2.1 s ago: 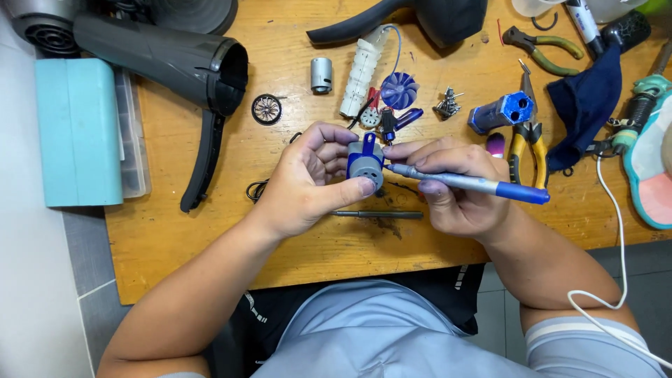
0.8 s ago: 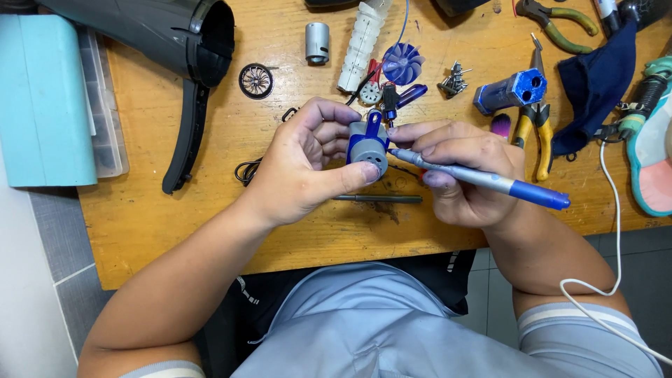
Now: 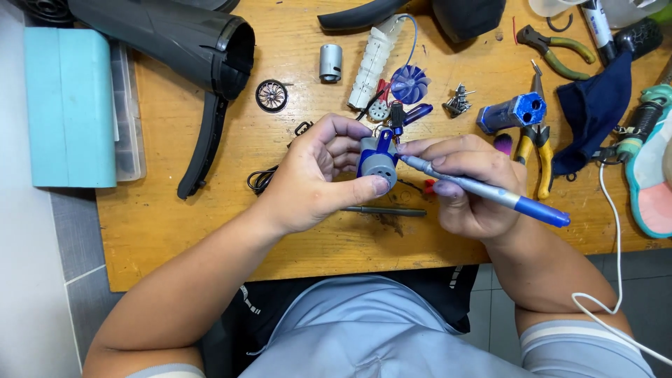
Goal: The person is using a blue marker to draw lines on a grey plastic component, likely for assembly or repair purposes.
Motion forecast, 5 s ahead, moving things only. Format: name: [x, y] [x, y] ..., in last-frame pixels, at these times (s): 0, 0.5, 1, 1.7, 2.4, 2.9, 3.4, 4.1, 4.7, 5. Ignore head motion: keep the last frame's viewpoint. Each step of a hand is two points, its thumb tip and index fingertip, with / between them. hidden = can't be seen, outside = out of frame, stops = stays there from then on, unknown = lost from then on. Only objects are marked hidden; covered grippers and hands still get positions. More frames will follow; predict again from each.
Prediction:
grey and blue plastic motor housing: [378, 161] [378, 162] [377, 161] [379, 160] [378, 161] [378, 160] [378, 161] [377, 161] [373, 149] [370, 147]
blue and silver marker: [483, 190] [482, 190] [478, 191] [478, 188] [480, 191] [478, 191] [480, 191] [472, 195] [502, 179] [494, 184]
left hand: [382, 188]/[368, 138] [382, 189]/[368, 139] [381, 187]/[366, 139] [381, 187]/[367, 133] [382, 190]/[367, 133] [382, 191]/[368, 133] [383, 191]/[369, 133] [384, 191]/[368, 133] [377, 179]/[362, 123] [372, 174]/[361, 123]
right hand: [444, 188]/[437, 168] [442, 189]/[435, 170] [438, 191]/[430, 171] [435, 186]/[433, 169] [435, 188]/[431, 170] [433, 188]/[431, 170] [438, 189]/[434, 171] [427, 192]/[426, 171] [468, 176]/[456, 155] [454, 183]/[443, 166]

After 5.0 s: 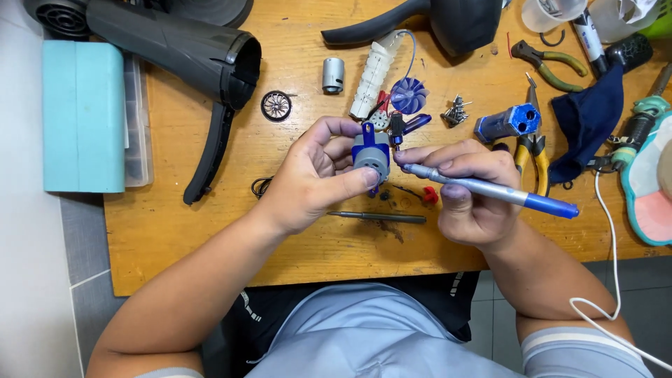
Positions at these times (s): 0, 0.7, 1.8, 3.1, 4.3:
blue and silver marker: [489, 189] [469, 194] [472, 193] [471, 194] [462, 200]
right hand: [451, 188]/[441, 172] [432, 193]/[428, 174] [432, 193]/[426, 180] [431, 199]/[425, 182] [422, 202]/[415, 184]

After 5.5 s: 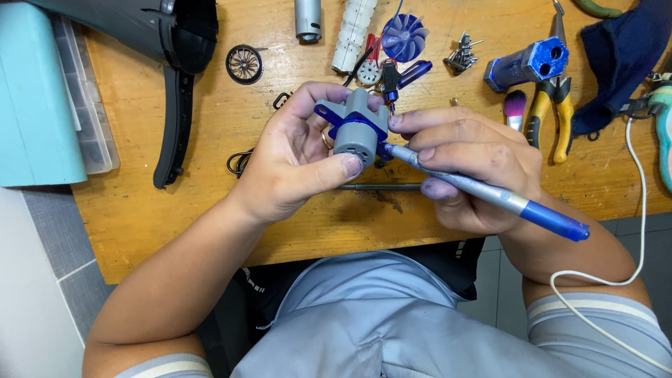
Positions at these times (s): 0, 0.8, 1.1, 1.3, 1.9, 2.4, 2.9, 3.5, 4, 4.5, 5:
grey and blue plastic motor housing: [358, 128] [361, 129] [363, 132] [365, 133] [366, 139] [373, 134] stops
blue and silver marker: [485, 191] [488, 187] [494, 186] [496, 186] [495, 187] [531, 170] [507, 189] [498, 193] [506, 181] [508, 176] [507, 175]
left hand: [354, 165]/[348, 102] [356, 161]/[352, 106] [359, 168]/[355, 105] [362, 172]/[358, 106] [373, 178]/[366, 105] [375, 173]/[363, 100] [369, 169]/[357, 102] [373, 167]/[359, 101] [370, 169]/[363, 102] [367, 161]/[366, 97] [367, 160]/[366, 96]
right hand: [432, 186]/[425, 159] [432, 182]/[426, 156] [433, 181]/[430, 154] [439, 181]/[433, 155] [435, 182]/[431, 155] [488, 164]/[472, 141] [447, 189]/[441, 158] [439, 189]/[434, 161] [446, 188]/[434, 156] [448, 176]/[435, 150] [445, 176]/[436, 151]

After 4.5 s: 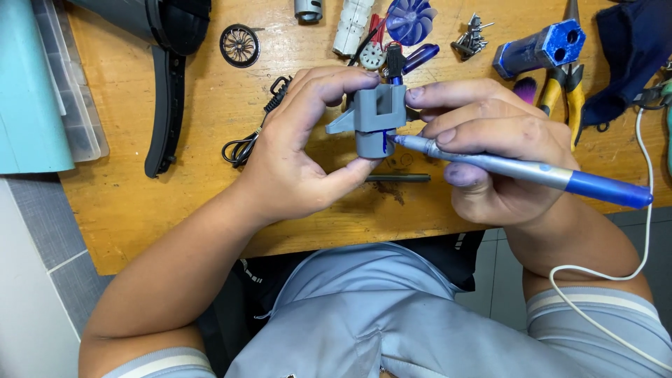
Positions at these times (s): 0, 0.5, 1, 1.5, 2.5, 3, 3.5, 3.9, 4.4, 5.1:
blue and silver marker: [521, 169] [519, 168] [531, 160] [517, 167] [504, 165] [502, 159] [504, 164] [493, 175] [500, 172] [495, 174]
right hand: [455, 169]/[442, 140] [452, 169]/[443, 141] [469, 164]/[449, 137] [454, 171]/[438, 143] [448, 167]/[433, 138] [444, 171]/[430, 150] [443, 168]/[430, 140] [435, 183]/[419, 157] [440, 181]/[426, 154] [440, 173]/[425, 145]

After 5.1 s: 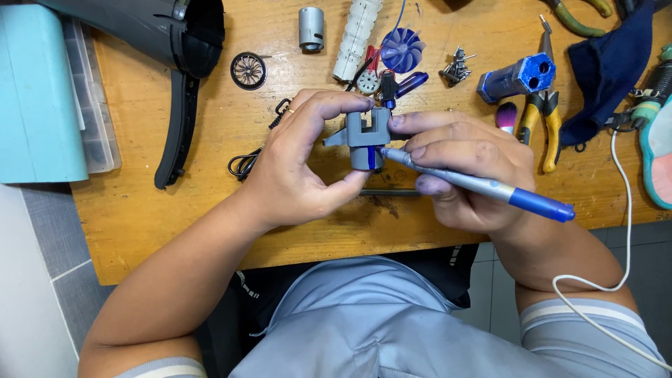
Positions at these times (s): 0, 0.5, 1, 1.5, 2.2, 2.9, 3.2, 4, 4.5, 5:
blue and silver marker: [477, 184] [483, 178] [490, 170] [486, 178] [483, 180] [478, 185] [483, 180] [495, 176] [478, 186] [491, 182]

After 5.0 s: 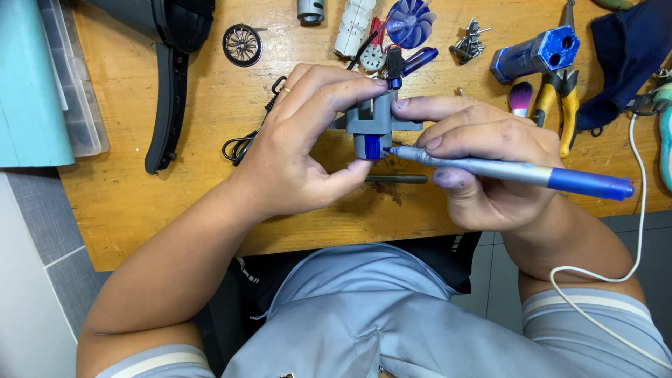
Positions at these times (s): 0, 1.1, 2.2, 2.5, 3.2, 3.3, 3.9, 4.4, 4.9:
blue and silver marker: [508, 170] [492, 180] [500, 180] [497, 178] [502, 175] [498, 179] [506, 178] [494, 184] [496, 179]
right hand: [442, 174]/[433, 147] [431, 174]/[423, 148] [434, 184]/[425, 163] [436, 176]/[426, 147] [439, 172]/[433, 143] [438, 176]/[428, 147] [439, 182]/[427, 158] [428, 185]/[420, 161] [433, 175]/[426, 147]

